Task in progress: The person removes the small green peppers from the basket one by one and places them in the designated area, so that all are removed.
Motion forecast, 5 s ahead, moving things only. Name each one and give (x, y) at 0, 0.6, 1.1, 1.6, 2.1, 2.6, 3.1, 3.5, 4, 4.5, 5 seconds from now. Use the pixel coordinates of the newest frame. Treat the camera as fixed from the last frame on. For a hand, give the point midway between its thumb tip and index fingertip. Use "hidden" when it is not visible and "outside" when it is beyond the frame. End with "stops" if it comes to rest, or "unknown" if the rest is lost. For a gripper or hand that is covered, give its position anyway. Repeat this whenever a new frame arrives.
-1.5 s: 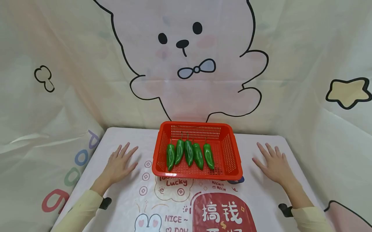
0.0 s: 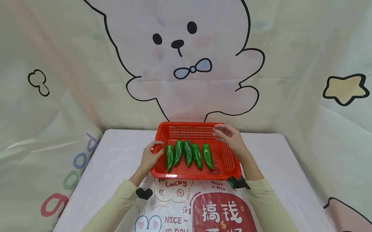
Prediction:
small green pepper: (208, 156) (208, 156) (208, 156) (208, 156) (208, 156) (208, 156) (207, 156) (207, 155) (201, 145) (203, 137) (202, 139)
right hand: (218, 131) (211, 130) (213, 129) (212, 134) (208, 139) (207, 142) (205, 147) (204, 146) (201, 134) (206, 124) (205, 125)

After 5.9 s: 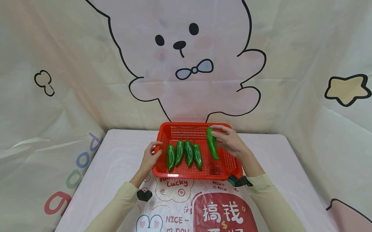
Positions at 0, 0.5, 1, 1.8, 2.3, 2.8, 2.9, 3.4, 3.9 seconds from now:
small green pepper: (212, 144) (218, 142) (225, 145) (241, 152) (248, 158) (255, 152) (256, 150) (251, 149) (248, 151)
right hand: (214, 130) (222, 132) (231, 135) (246, 141) (253, 147) (261, 143) (262, 142) (257, 141) (252, 143)

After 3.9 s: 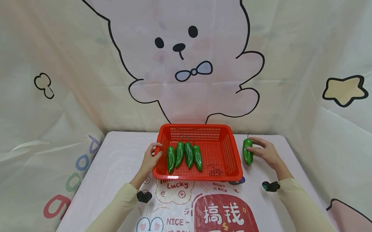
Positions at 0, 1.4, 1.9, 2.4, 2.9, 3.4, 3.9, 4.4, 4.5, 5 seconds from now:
right hand: (252, 144) (248, 147) (248, 149) (252, 146) (255, 144) (253, 143) (247, 144) (238, 140) (235, 138) (218, 136)

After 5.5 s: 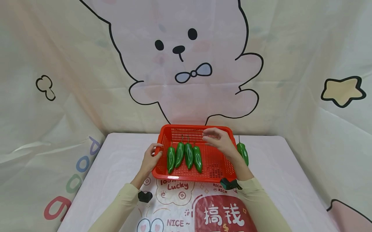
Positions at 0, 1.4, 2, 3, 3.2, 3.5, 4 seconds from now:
right hand: (207, 137) (200, 143) (198, 148) stops

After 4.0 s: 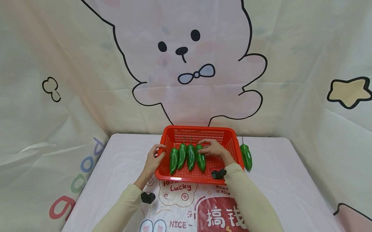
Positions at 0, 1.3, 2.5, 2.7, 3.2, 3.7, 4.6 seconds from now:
small green pepper: (201, 158) (205, 149) (209, 146) (209, 148) (210, 150) (216, 153) (230, 152)
right hand: (200, 149) (207, 139) (213, 135) (212, 138) (213, 141) (219, 144) (236, 143)

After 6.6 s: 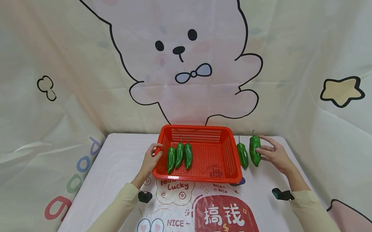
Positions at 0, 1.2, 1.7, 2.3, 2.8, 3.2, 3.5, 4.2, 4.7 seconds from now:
right hand: (261, 143) (257, 150) (256, 150) (258, 151) (264, 150) (266, 146) (264, 146) (256, 143) (239, 140)

